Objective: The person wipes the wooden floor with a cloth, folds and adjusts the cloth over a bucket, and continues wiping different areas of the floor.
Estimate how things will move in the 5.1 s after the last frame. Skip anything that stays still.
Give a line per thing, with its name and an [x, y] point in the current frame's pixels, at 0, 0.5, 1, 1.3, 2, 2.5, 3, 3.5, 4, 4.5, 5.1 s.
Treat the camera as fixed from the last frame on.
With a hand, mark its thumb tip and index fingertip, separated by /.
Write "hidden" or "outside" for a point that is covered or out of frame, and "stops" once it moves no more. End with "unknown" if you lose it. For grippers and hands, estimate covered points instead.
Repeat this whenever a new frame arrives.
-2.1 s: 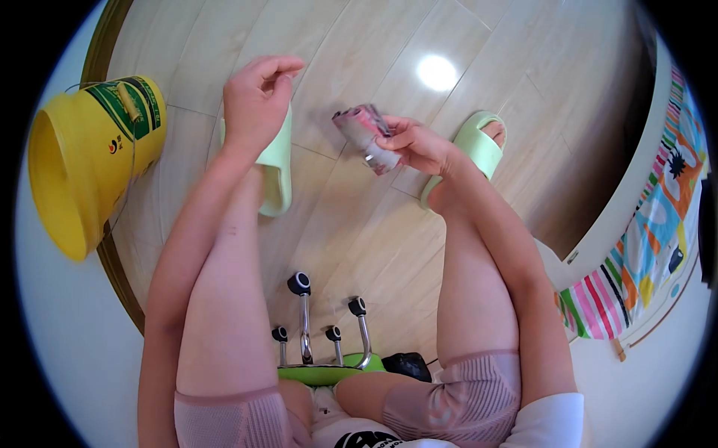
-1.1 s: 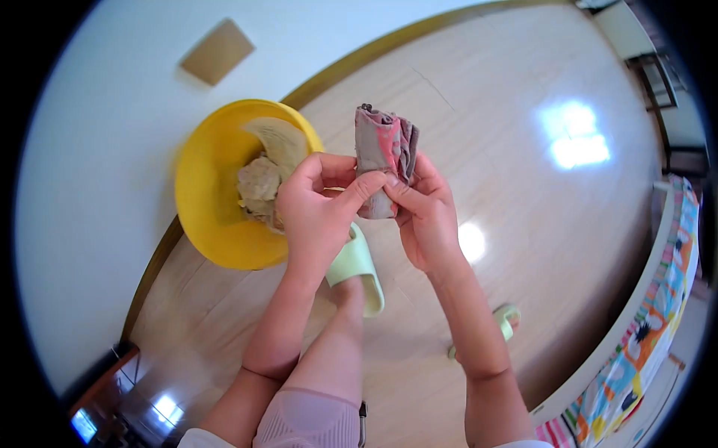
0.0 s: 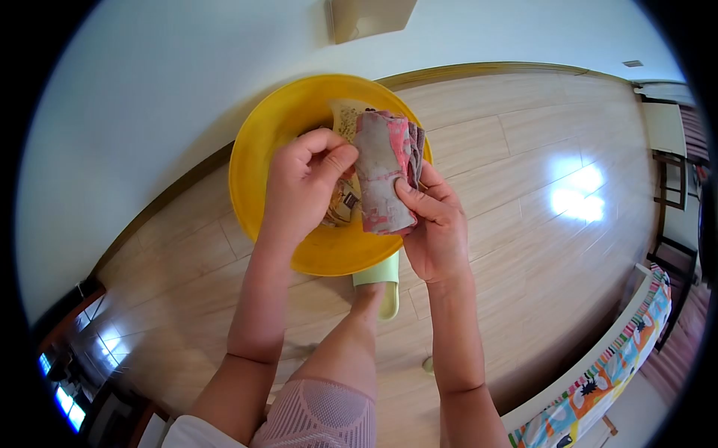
gray and pink cloth: [388, 170] [391, 189] [410, 181] [407, 174] [398, 167] [328, 165] [296, 166] [368, 245] [454, 392] outside outside
yellow bucket: [328, 175] [328, 175] [328, 175] [328, 175] [328, 175] [328, 175] [328, 175] [328, 175] [322, 167] [175, 254] [162, 285]
left hand: [346, 145]/[344, 156] [360, 131]/[369, 122] [319, 127]/[316, 136] [363, 166]/[364, 176] [328, 168]/[321, 171] [309, 173]/[327, 165] [282, 173]/[290, 167] [276, 220]/[233, 189] [258, 237]/[255, 215] [158, 316]/[159, 302] [145, 340]/[146, 321]
right hand: [401, 180]/[395, 151] [403, 198]/[397, 164] [425, 194]/[416, 164] [424, 188]/[416, 161] [399, 186]/[411, 161] [387, 179]/[384, 166] [337, 205]/[397, 145] [361, 253]/[367, 242] [457, 406]/[449, 387] outside outside

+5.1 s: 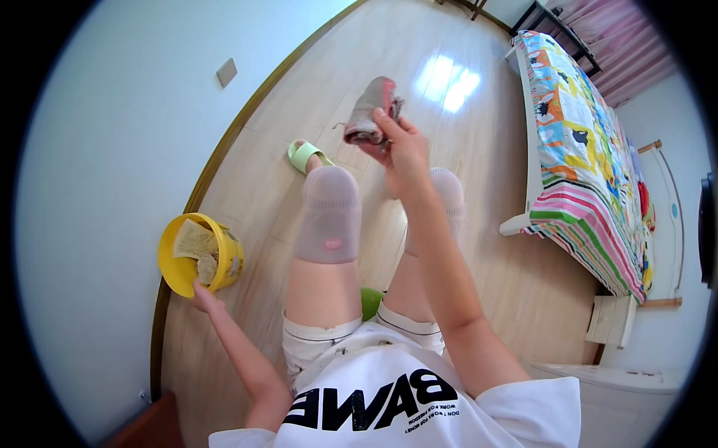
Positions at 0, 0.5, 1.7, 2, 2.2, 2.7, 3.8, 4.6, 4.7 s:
gray and pink cloth: [371, 113] [419, 101] [285, 132] [369, 108] [393, 113] [287, 118] [381, 98] [362, 89] [379, 90]
left hand: [195, 276]/[194, 279] [211, 188]/[202, 184] [268, 142]/[265, 135] [264, 146]/[247, 134] [273, 149]/[252, 135] [271, 152]/[251, 138] [271, 151]/[251, 136] stops
right hand: [379, 110]/[373, 114] [424, 98]/[421, 101] [294, 139]/[289, 131] [370, 114]/[371, 109] [390, 117]/[396, 115] [298, 123]/[294, 115] [380, 100]/[384, 97] [363, 93]/[366, 87] [376, 93]/[380, 90]

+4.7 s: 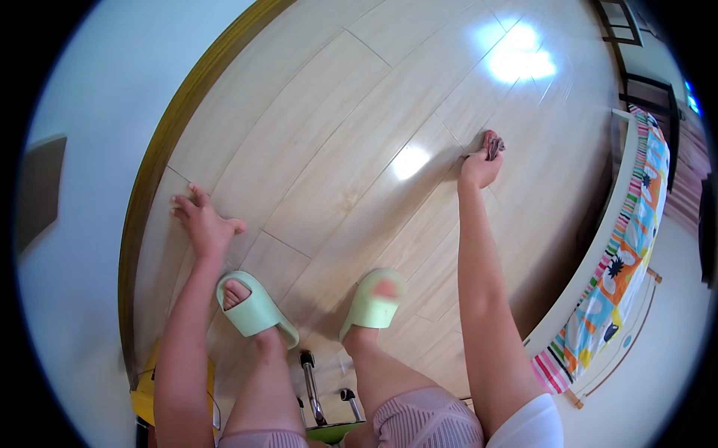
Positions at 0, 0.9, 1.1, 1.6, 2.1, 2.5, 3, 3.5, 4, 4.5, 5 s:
gray and pink cloth: [491, 144] [457, 66] [325, 26] [284, 47] [291, 14] [200, 131] outside [161, 155] [126, 305] [218, 129] [217, 90]
left hand: [238, 226]/[189, 185] [240, 226]/[189, 186] [239, 226]/[189, 186] [238, 225]/[189, 188] [242, 224]/[191, 188] [238, 227]/[189, 188] [239, 223]/[193, 188] [209, 243]/[177, 220] [193, 316]/[178, 317] [184, 292]/[161, 286] [200, 278]/[164, 268]
right hand: [484, 148]/[493, 145] [453, 72]/[466, 68] [335, 45]/[335, 26] [305, 59]/[303, 43] [294, 37]/[296, 17] [227, 134]/[219, 120] [300, 4]/outside [172, 167]/[166, 143] [139, 301]/[126, 299] [234, 145]/[225, 129] [232, 102]/[217, 88]

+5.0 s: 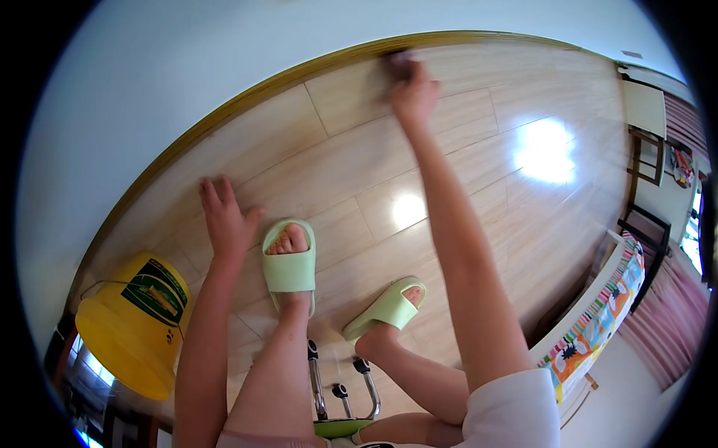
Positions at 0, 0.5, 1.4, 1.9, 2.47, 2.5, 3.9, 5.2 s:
gray and pink cloth: [401, 64] [293, 112] [166, 195] [278, 202] [243, 156] [250, 168] [376, 137] [245, 233]
left hand: [254, 209]/[222, 177] [256, 208]/[222, 179] [219, 244]/[185, 237] [214, 261]/[191, 252] [185, 247]/[197, 248] [184, 245]/[197, 247] [206, 284]/[208, 272] [223, 243]/[229, 234]
right hand: [405, 82]/[401, 62] [320, 123]/[301, 105] [173, 200]/[164, 191] [290, 188]/[275, 194] [271, 156]/[248, 153] [276, 164]/[253, 164] [399, 149]/[384, 132] [266, 239]/[246, 230]

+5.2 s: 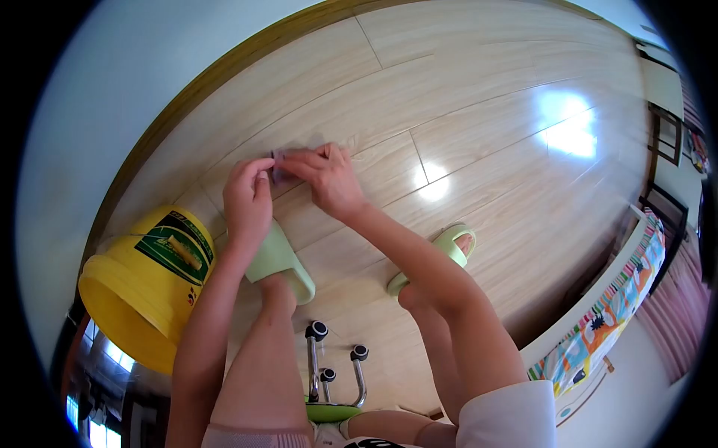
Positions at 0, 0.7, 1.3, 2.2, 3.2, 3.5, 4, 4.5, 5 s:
gray and pink cloth: [286, 165] [338, 82] [497, 89] [480, 138] [269, 180] [370, 251] [350, 190] [363, 194] [353, 254]
left hand: [262, 173]/[269, 165] [264, 168]/[274, 156] [260, 181]/[270, 170] [266, 215]/[275, 202] [262, 231]/[273, 219] [273, 236]/[284, 226] [309, 249]/[319, 237] [305, 255]/[315, 247] [307, 250]/[318, 239]
right hand: [310, 171]/[288, 161] [354, 100]/[345, 80] [499, 107]/[504, 89] [481, 151]/[489, 139] [283, 177]/[262, 172] [393, 250]/[370, 249] [370, 194]/[351, 186] [385, 204]/[370, 189] [366, 258]/[353, 250]

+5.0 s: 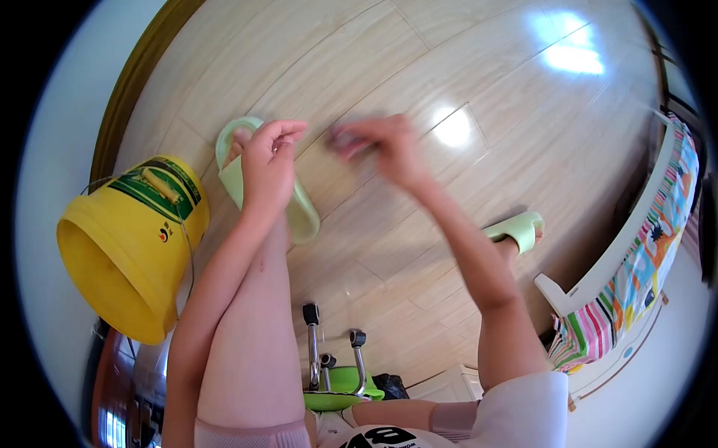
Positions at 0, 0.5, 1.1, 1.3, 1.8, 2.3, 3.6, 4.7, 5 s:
gray and pink cloth: [351, 140] [392, 106] [533, 144] [473, 124] [511, 164] [364, 185] [362, 241] [407, 238] [360, 183]
left hand: [289, 141]/[299, 124] [288, 143]/[299, 128] [290, 147]/[300, 135] [299, 154]/[308, 136] [302, 155]/[311, 144] [300, 154]/[310, 142] [281, 166]/[298, 152] [368, 265]/[380, 258] [356, 258]/[369, 245]
right hand: [370, 145]/[348, 132] [412, 133]/[401, 105] [529, 153]/[538, 145] [475, 149]/[479, 125] [511, 177]/[522, 164] [375, 212]/[374, 183] [368, 249]/[362, 242] [393, 253]/[413, 243] [353, 204]/[369, 184]

